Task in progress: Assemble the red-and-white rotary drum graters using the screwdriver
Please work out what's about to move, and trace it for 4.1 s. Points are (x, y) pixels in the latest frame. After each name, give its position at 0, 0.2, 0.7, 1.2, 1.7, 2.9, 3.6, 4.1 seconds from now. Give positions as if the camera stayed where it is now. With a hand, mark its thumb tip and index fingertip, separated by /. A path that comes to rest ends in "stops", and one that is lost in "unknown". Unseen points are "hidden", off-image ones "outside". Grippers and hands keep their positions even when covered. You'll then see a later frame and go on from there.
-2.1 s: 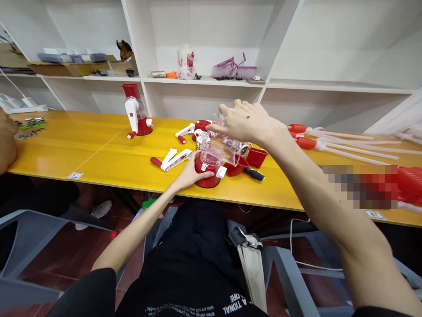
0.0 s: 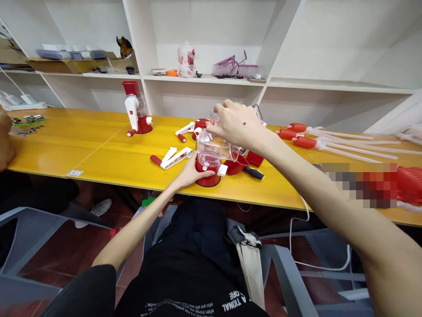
clear plastic grater housing: (218, 144) (219, 144) (218, 142) (216, 142) (217, 141) (214, 136) stops
right hand: (207, 125)/(216, 118) (209, 128)/(213, 120) (210, 128)/(212, 121) (210, 128)/(213, 120) (210, 128)/(211, 121) (220, 135)/(200, 113) (217, 138)/(204, 115) (209, 133)/(214, 116)

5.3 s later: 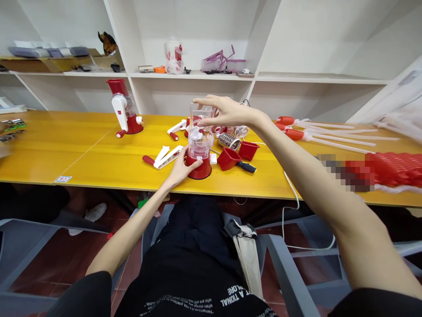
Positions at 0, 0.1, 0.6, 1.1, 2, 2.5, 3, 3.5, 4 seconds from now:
large red feed hopper: (228, 158) (228, 158) (228, 158) (228, 158) (234, 145) (205, 85) (202, 91) (203, 96) (202, 97)
right hand: (198, 126)/(192, 104) (197, 122)/(193, 103) (192, 121)/(187, 108) (191, 120)/(186, 103) (235, 147)/(236, 150) (210, 85)/(213, 84) (208, 93)/(206, 90) (210, 100)/(211, 100) (202, 87)/(198, 64)

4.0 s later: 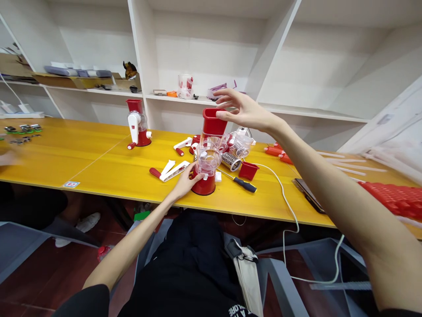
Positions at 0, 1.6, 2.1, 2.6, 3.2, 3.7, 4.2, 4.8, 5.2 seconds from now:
large red feed hopper: (214, 123) (217, 123) (216, 124) (217, 121) (218, 116) (212, 136) (210, 137) (214, 134) (214, 134)
white crank cover plate: (167, 168) (167, 168) (167, 168) (167, 168) (167, 168) (167, 168) (167, 168) (169, 165) (163, 148)
left hand: (204, 174)/(202, 163) (204, 173)/(201, 161) (204, 174)/(202, 164) (205, 173)/(202, 164) (205, 173)/(202, 164) (204, 174)/(201, 163) (204, 173)/(202, 163) (172, 168)/(164, 167) (162, 155)/(160, 155)
right hand: (216, 117)/(212, 98) (205, 100)/(214, 114) (223, 128)/(217, 126) unknown

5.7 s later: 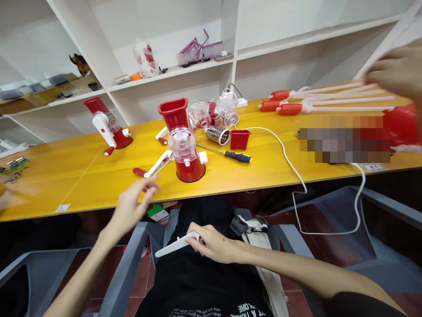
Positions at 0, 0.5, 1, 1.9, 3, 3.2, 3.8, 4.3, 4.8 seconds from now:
white crank cover plate: (175, 246) (177, 242) (191, 259) (200, 220) (201, 221) (200, 221) (199, 219) (200, 216) (202, 217)
white crank arm with red grip: (158, 166) (151, 168) (179, 238) (196, 213) (199, 214) (198, 215) (197, 214) (198, 213) (200, 213)
left hand: (156, 188)/(161, 180) (145, 175)/(141, 179) (154, 240)/(158, 249) (186, 223)/(185, 232) (199, 230)/(187, 229) (194, 226)/(187, 230) (192, 222)/(188, 229) (188, 221)/(184, 228) (193, 225)/(189, 230)
right hand: (187, 242)/(190, 243) (189, 239)/(187, 236) (210, 248)/(211, 243) (207, 211)/(211, 216) (208, 211)/(212, 217) (208, 211)/(211, 216) (211, 214)/(207, 206) (233, 197)/(231, 193) (206, 214)/(214, 195)

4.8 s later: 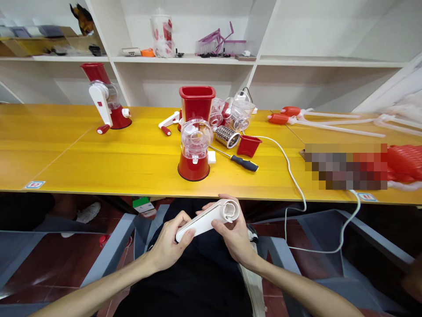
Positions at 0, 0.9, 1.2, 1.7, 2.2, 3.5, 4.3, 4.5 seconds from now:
white crank cover plate: (205, 221) (210, 229) (206, 242) (207, 250) (212, 251) (199, 224) stops
white crank arm with red grip: (202, 216) (205, 229) (201, 241) (200, 252) (207, 254) (192, 224) stops
left hand: (194, 229)/(187, 233) (211, 254)/(214, 238) (201, 237)/(204, 214) (200, 236)/(206, 217) (200, 246)/(206, 213) (194, 234)/(192, 216) (196, 238)/(193, 212) (196, 238)/(192, 213)
right hand: (212, 220)/(220, 199) (205, 226)/(200, 216) (200, 236)/(194, 224) (202, 240)/(190, 223) (198, 244)/(195, 234) (198, 237)/(194, 217) stops

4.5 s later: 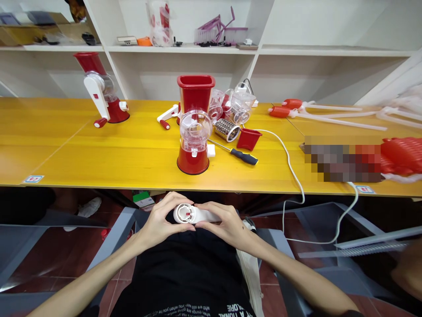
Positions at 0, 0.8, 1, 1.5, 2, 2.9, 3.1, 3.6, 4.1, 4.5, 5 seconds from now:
white crank cover plate: (198, 215) (197, 215) (197, 214) (197, 218) (203, 233) (200, 219) (200, 220) (201, 226) (200, 213) (203, 214) (203, 216)
white crank arm with red grip: (191, 215) (191, 215) (191, 214) (190, 218) (195, 229) (193, 218) (193, 218) (194, 222) (194, 213) stops
left hand: (195, 230)/(191, 205) (195, 230)/(194, 206) (195, 228)/(193, 205) (195, 229)/(193, 209) (200, 242)/(201, 222) (198, 222)/(194, 210) (197, 221)/(195, 211) (197, 234)/(196, 215) (196, 225)/(193, 205) (198, 228)/(195, 206) (198, 230)/(194, 205)
right hand: (198, 227)/(195, 209) (200, 226)/(196, 207) (199, 227)/(196, 207) (199, 230)/(195, 211) (201, 228)/(198, 232) (197, 219)/(202, 223) (197, 220)/(202, 224) (199, 221)/(195, 225) (199, 224)/(194, 206) stops

